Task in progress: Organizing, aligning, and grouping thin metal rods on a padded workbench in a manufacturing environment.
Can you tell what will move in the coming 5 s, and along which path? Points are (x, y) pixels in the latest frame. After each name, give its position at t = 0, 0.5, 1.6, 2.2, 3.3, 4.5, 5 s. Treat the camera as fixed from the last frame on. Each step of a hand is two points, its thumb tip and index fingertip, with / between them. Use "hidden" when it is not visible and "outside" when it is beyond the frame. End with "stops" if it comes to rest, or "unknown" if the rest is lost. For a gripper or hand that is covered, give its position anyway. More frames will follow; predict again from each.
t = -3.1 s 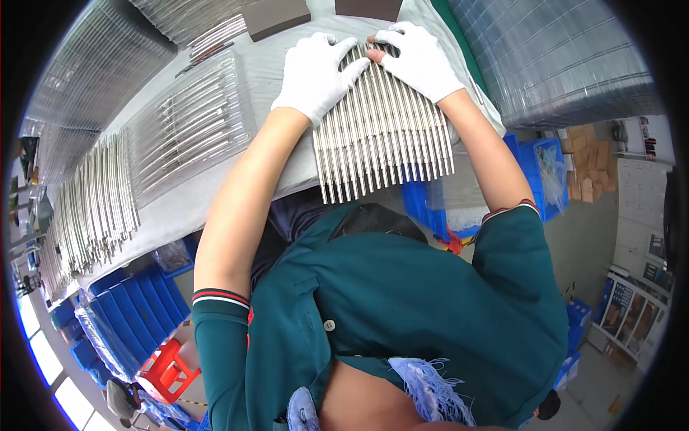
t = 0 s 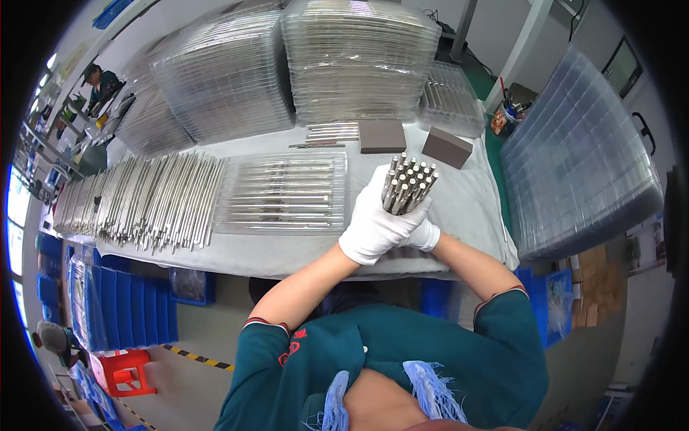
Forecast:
bundle of thin metal rods: (406, 194) (405, 197) (441, 264) (400, 175) (393, 179) (435, 182) (353, 198)
left hand: (428, 203)/(411, 170) (427, 210)/(410, 175) (435, 264)/(449, 241) (427, 186)/(405, 144) (417, 193)/(405, 159) (445, 210)/(414, 143) (355, 171)/(349, 166)
right hand: (374, 239)/(365, 200) (374, 241)/(364, 207) (457, 238)/(435, 274) (368, 228)/(362, 189) (442, 194)/(418, 171) (388, 222)/(394, 185) (356, 232)/(361, 221)

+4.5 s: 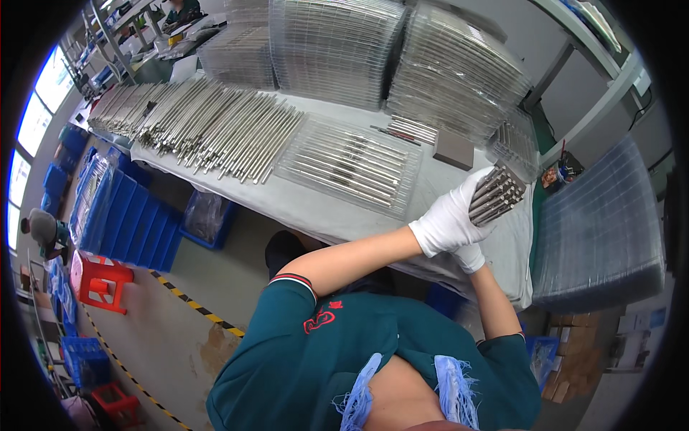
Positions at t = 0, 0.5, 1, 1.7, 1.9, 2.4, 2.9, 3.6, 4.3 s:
bundle of thin metal rods: (490, 203) (417, 191) (328, 184) (321, 201) (322, 202) (322, 202) (323, 202) (318, 201) (314, 201)
left hand: (496, 227)/(490, 162) (428, 168)/(422, 162) (313, 160)/(321, 157) (321, 176)/(321, 175) (322, 176)/(320, 175) (323, 178)/(321, 177) (324, 179)/(323, 176) (301, 172)/(320, 170) (302, 172)/(311, 173)
right hand: (433, 226)/(449, 195) (412, 221)/(414, 215) (345, 181)/(366, 167) (373, 157)/(390, 147) (374, 149)/(388, 138) (384, 143)/(394, 135) (383, 137)/(389, 129) (340, 188)/(334, 177) unknown

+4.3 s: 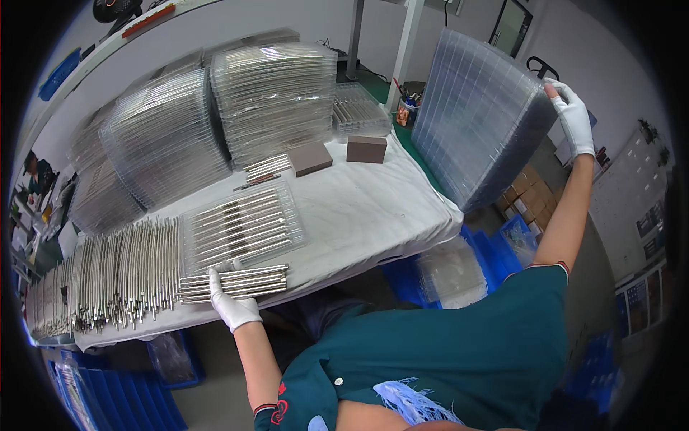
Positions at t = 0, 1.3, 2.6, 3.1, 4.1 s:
clear plastic tray: (497, 62) (466, 15) (236, 226) (209, 253) (209, 253)
right hand: (547, 83)/(550, 82) outside (279, 165)/(292, 171) (266, 177)/(279, 180) (244, 247)/(243, 230)

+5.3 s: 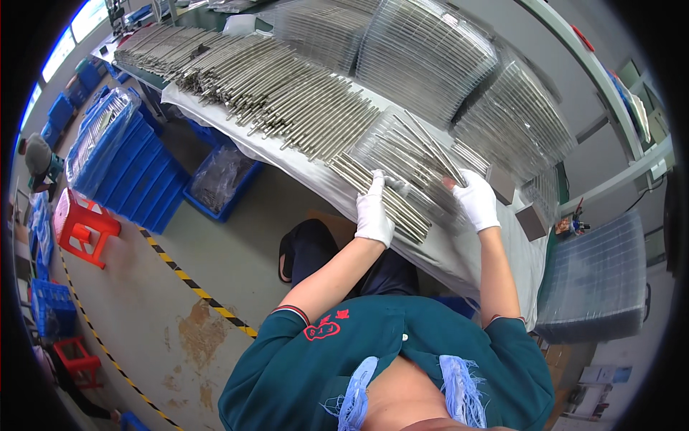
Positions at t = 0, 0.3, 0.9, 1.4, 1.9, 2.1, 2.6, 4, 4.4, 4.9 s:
bundle of thin metal rods: (381, 197) (380, 198) (380, 196) (380, 196) (379, 197) (380, 198) (377, 198) (377, 196) (369, 200) (366, 198)
left hand: (375, 169)/(383, 176) (376, 169)/(383, 177) (377, 170)/(384, 175) (374, 170)/(384, 178) (375, 170)/(381, 175) (370, 170)/(379, 175) (368, 167)/(382, 165) (371, 166)/(381, 164) (358, 172)/(366, 166) (357, 169)/(366, 165)
right hand: (443, 180)/(454, 171) (443, 176)/(454, 168) (443, 169)/(450, 163) (443, 171)/(450, 163) (440, 168)/(444, 159) (427, 176)/(433, 167) (414, 197)/(428, 198) (459, 152)/(466, 139) (654, 264)/(666, 263) (645, 298)/(641, 303)

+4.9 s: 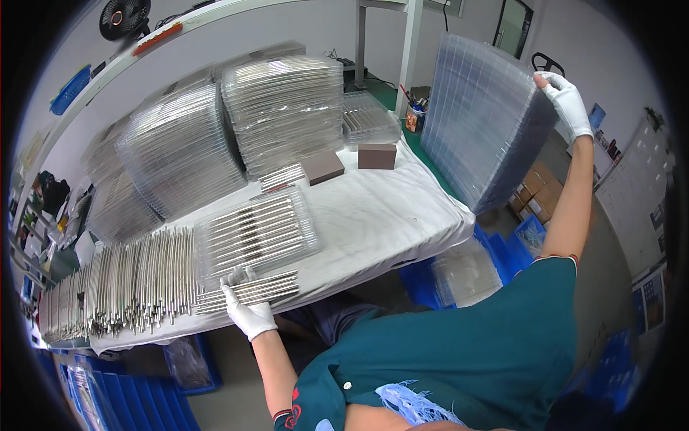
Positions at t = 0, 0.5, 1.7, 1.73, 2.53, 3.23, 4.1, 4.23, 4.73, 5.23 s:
bundle of thin metal rods: (248, 293) (250, 292) (256, 293) (256, 292) (261, 275) (251, 238) stops
clear plastic tray: (495, 59) (508, 56) (254, 231) stops
left hand: (220, 285)/(224, 274) (221, 285)/(225, 274) (226, 286)/(232, 279) (226, 286)/(231, 279) (242, 258)/(254, 252) (215, 284)/(201, 268) (216, 282)/(206, 268) (216, 281)/(205, 268) (217, 282)/(206, 270) (211, 278)/(199, 269)
right hand: (534, 74)/(537, 80) (541, 36)/(551, 50) (295, 174)/(309, 173) (294, 173)/(305, 166) (298, 294)/(291, 298) (280, 234)/(292, 235) (281, 219)/(270, 209) (276, 219)/(269, 207) (272, 214)/(269, 200) (298, 191)/(303, 165)

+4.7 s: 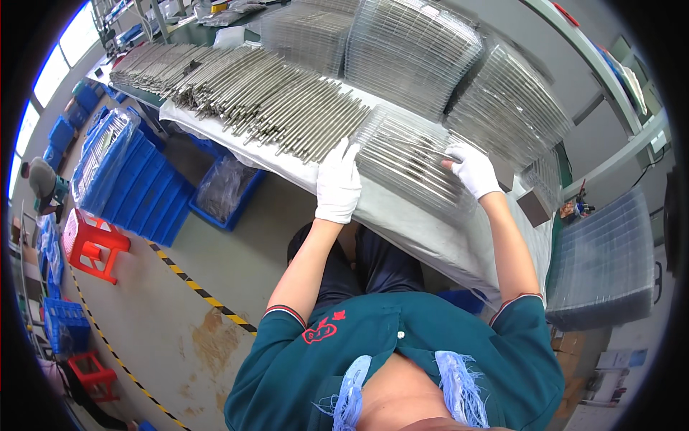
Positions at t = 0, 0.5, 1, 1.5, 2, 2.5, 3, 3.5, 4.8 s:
bundle of thin metal rods: (409, 158) (409, 158) (409, 158) (409, 163) (409, 196) (413, 202) (260, 207) (194, 128) (317, 22)
clear plastic tray stack with rods: (411, 167) (411, 167) (411, 167) (412, 174) (413, 205) (413, 211) (256, 212) (192, 129) (308, 26)
clear plastic tray: (412, 159) (412, 159) (412, 159) (412, 164) (410, 198) (412, 203) (255, 205) (192, 123) (317, 22)
left hand: (352, 163)/(355, 146) (352, 155)/(351, 140) (364, 132)/(344, 142) (364, 141)/(361, 145) (377, 219)/(376, 218) (351, 218)/(360, 206) (203, 249)/(213, 235) (137, 175)/(155, 171) (297, 12)/(299, 26)
right hand: (443, 164)/(447, 152) (478, 171)/(492, 157) (468, 190)/(469, 181) (482, 224)/(458, 209) (476, 193)/(451, 179) (465, 212)/(446, 191) (331, 196)/(313, 175) (250, 103)/(248, 117) (347, 37)/(343, 44)

